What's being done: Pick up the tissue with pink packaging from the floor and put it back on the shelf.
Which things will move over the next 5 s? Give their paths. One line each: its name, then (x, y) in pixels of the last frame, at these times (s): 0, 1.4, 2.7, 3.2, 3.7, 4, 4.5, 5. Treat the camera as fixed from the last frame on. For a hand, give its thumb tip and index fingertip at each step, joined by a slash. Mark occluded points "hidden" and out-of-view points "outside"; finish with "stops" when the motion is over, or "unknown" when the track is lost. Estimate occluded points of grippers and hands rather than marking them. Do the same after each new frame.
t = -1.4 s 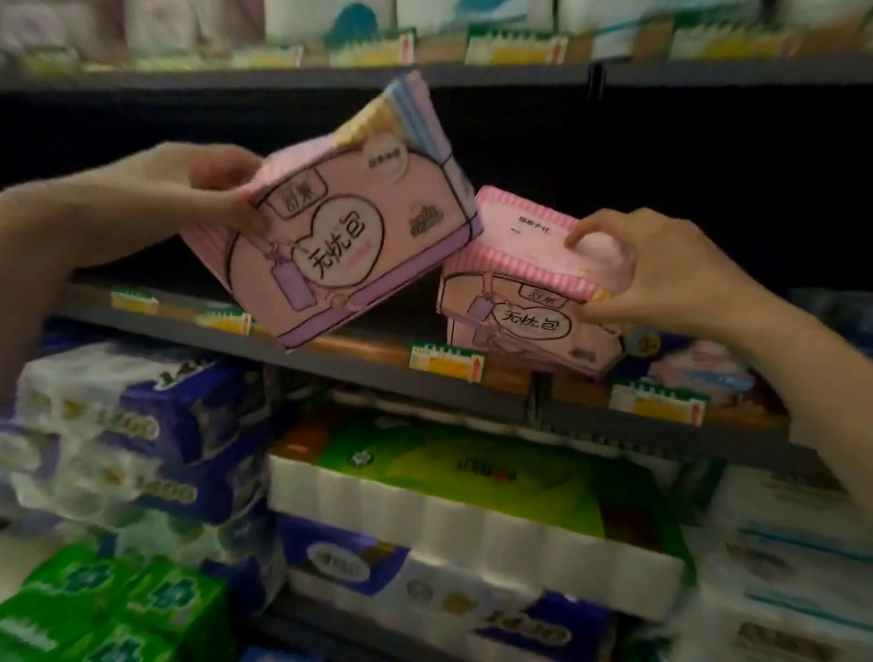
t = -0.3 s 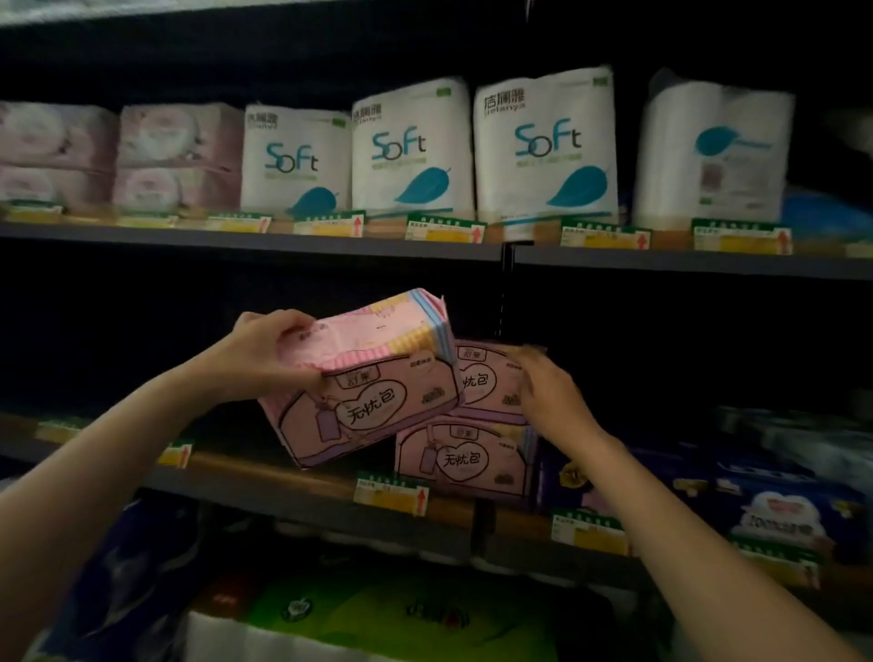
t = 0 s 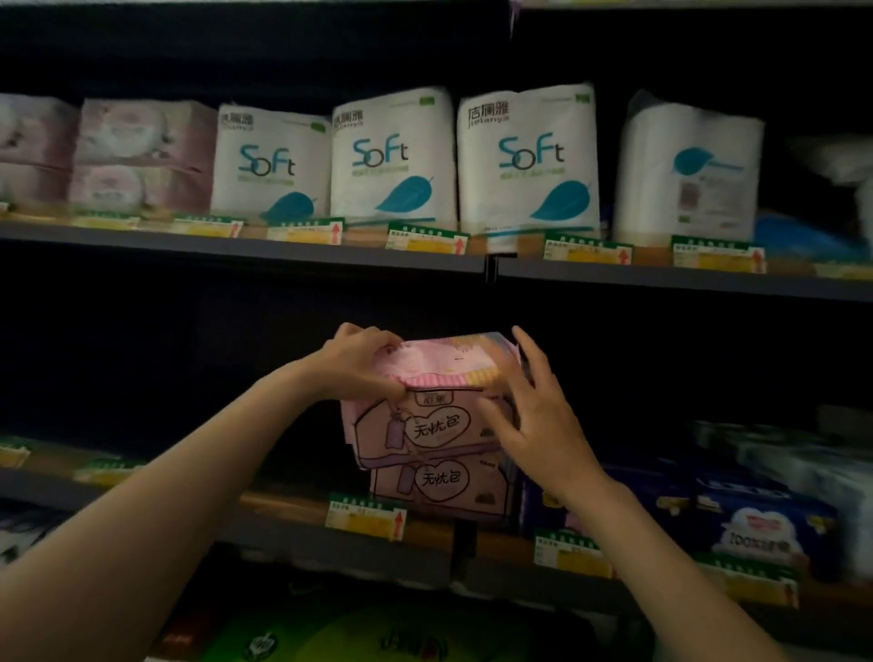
pink tissue pack: (430, 403) (438, 472) (444, 472) (445, 469) (447, 474) stops
pink tissue pack: hidden (430, 380) (451, 361) (486, 378) (557, 399) stops
pink tissue pack: hidden hidden hidden (412, 381) (436, 380) (437, 394) (442, 377) (444, 372)
left hand: (411, 394)/(400, 338) (399, 424)/(414, 417) (406, 429)/(417, 424) (393, 426)/(400, 418) (426, 412)/(423, 431) (428, 415)/(423, 431) (426, 412)/(428, 424) (426, 419)/(422, 435)
right hand: (475, 396)/(478, 333) (473, 419)/(471, 356) (482, 405)/(465, 335) (529, 410)/(503, 346) (443, 401)/(435, 357) (452, 403)/(452, 381) (455, 398)/(442, 338) (479, 384)/(460, 337)

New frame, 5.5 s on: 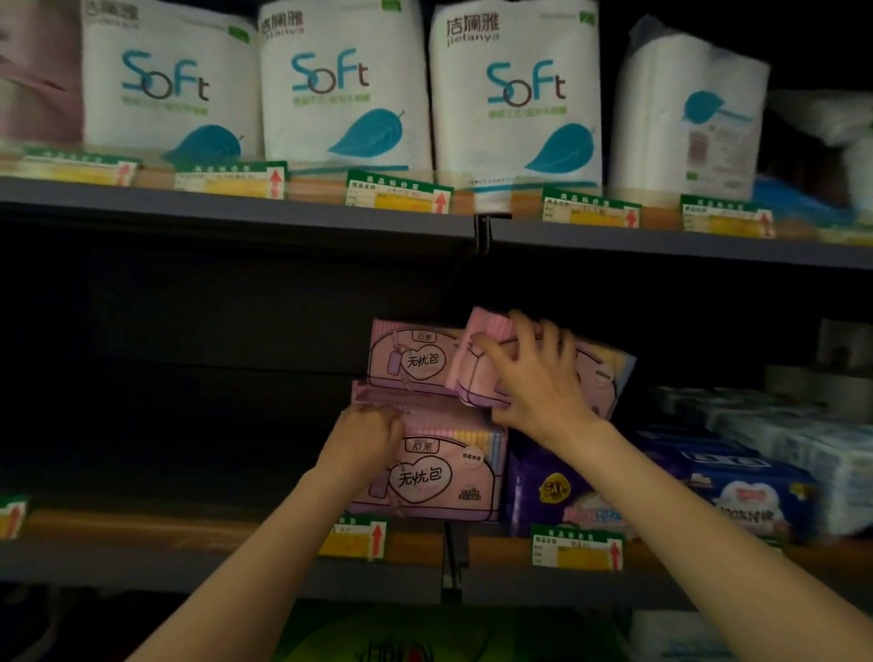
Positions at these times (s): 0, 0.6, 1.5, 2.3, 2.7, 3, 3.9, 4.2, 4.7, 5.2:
pink tissue pack: (427, 471) (429, 471) (426, 470) (426, 476) (403, 492) hidden hidden hidden (394, 487) (394, 487)
pink tissue pack: (543, 369) (439, 366) (442, 363) (428, 371) (409, 401) (409, 401) (409, 401) (409, 401) (409, 401) hidden
pink tissue pack: hidden hidden hidden hidden outside outside outside outside outside (346, 432)
left hand: (398, 406)/(398, 400) (391, 450)/(393, 429) (397, 412)/(399, 374) (385, 404)/(378, 404) (376, 472)/(372, 430) outside outside outside outside/(365, 598) (295, 398)/(277, 327)
right hand: (499, 432)/(487, 345) (470, 380)/(422, 334) (488, 369)/(484, 336) (443, 402)/(456, 330) (417, 491)/(437, 442) outside outside outside outside/(399, 552) (391, 484)/(332, 371)

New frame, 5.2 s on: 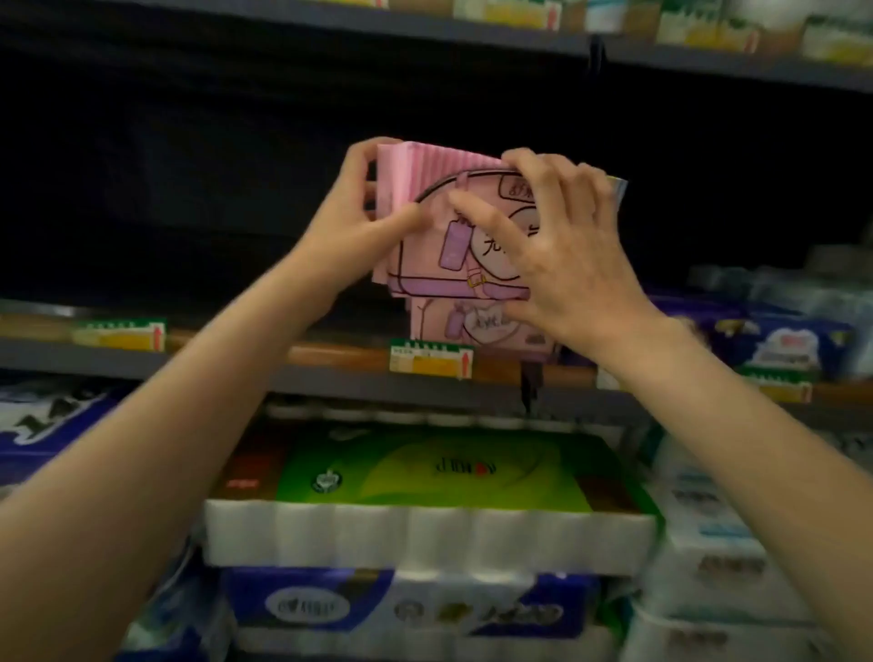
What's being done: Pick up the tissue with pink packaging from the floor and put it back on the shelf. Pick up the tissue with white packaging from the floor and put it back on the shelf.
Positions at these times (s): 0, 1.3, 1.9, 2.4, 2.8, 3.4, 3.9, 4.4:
white tissue pack: outside outside outside outside outside outside (196, 316) (307, 279)
white tissue pack: outside outside outside outside outside (495, 617) (356, 246) (378, 301)
left hand: (431, 212)/(403, 149) outside outside outside outside outside/(401, 627) (84, 304)/(224, 256) (286, 250)/(300, 221)
right hand: (497, 306)/(464, 186) outside outside outside outside (483, 576)/(472, 551) (372, 185)/(383, 167) (404, 236)/(389, 203)

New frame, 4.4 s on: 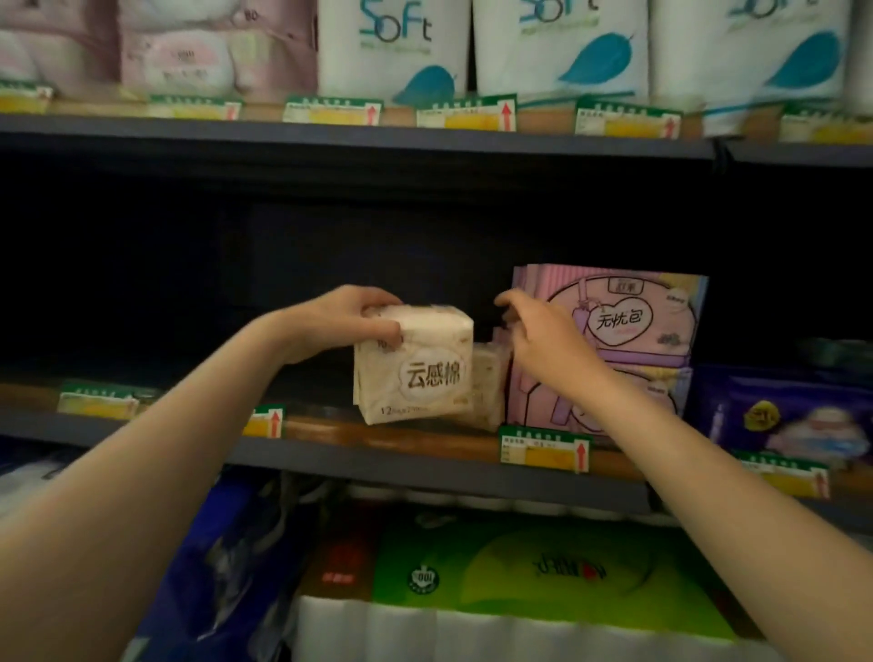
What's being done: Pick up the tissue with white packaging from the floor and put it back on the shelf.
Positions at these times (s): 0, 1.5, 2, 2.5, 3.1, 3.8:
white tissue pack: (415, 363) (466, 372) (459, 420) stops
white tissue pack: outside outside outside outside outside (407, 484)
left hand: (407, 340)/(413, 309) (443, 358)/(443, 319) outside outside outside (404, 482)/(401, 406)
right hand: (512, 321)/(495, 289) (503, 387)/(480, 355) outside outside outside (438, 570)/(393, 433)

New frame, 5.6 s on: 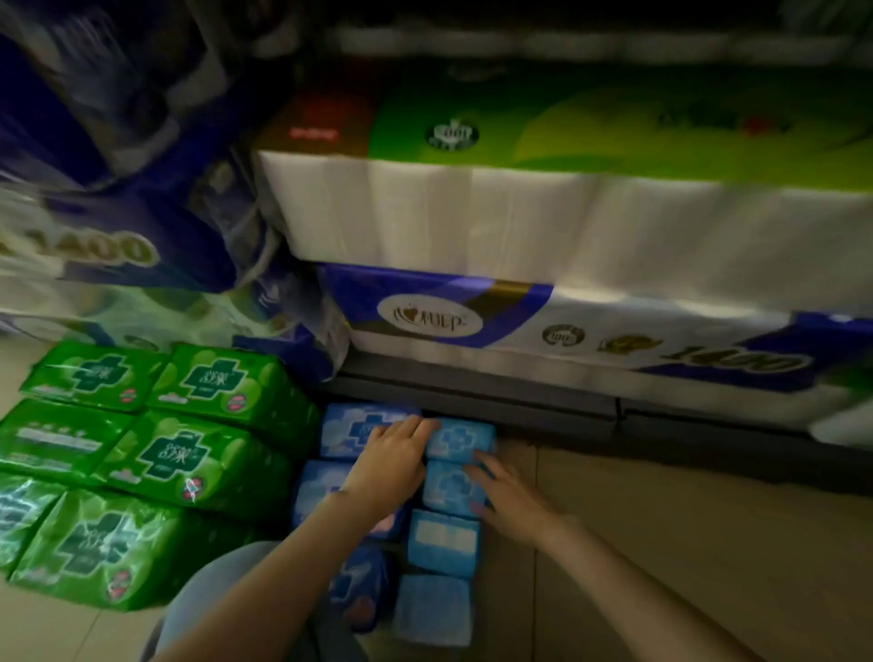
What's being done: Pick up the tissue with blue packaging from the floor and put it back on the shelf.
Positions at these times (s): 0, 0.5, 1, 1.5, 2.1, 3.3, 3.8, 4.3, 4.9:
small blue tissue pack: (460, 440) (474, 445) (516, 477) (535, 298) outside hidden hidden hidden hidden
small blue tissue pack: (454, 487) (470, 496) (464, 501) (305, 287) hidden outside outside stops
small blue tissue pack: (443, 542) (443, 542) (443, 542) (443, 542) (443, 542) (443, 542) (443, 542) (443, 542) (488, 513)
light blue and white tissue pack: (434, 609) (434, 609) (434, 609) (434, 609) (434, 609) (434, 609) (434, 609) (434, 609) (440, 654)
left hand: (416, 466)/(432, 438) (426, 571)/(441, 507) (443, 521)/(458, 460) (238, 194)/(314, 154) unknown
right hand: (461, 497)/(463, 453) (496, 467)/(473, 449) (526, 489)/(518, 452) (524, 248)/(511, 211) outside outside outside (457, 502)/(435, 461) (482, 528)/(494, 479)

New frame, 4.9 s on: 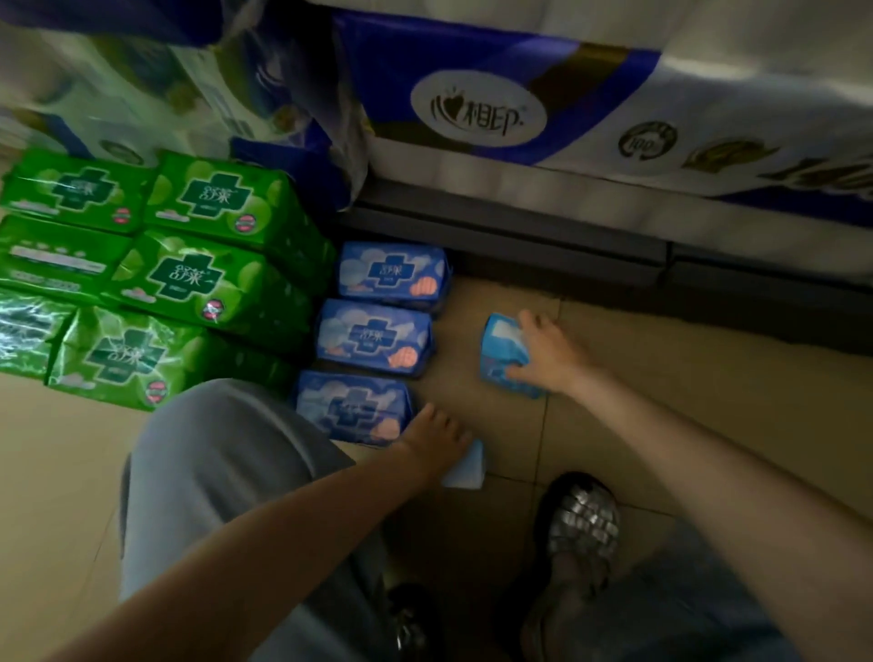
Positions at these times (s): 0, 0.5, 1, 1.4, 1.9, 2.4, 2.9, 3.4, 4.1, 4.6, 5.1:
small blue tissue pack: (510, 355) (555, 261) hidden hidden hidden hidden hidden hidden hidden hidden hidden
light blue and white tissue pack: (461, 464) (479, 371) hidden hidden hidden hidden hidden hidden hidden hidden hidden
left hand: (453, 454)/(468, 419) (471, 349)/(500, 323) unknown
right hand: (504, 368)/(518, 325) (535, 246)/(538, 207) unknown

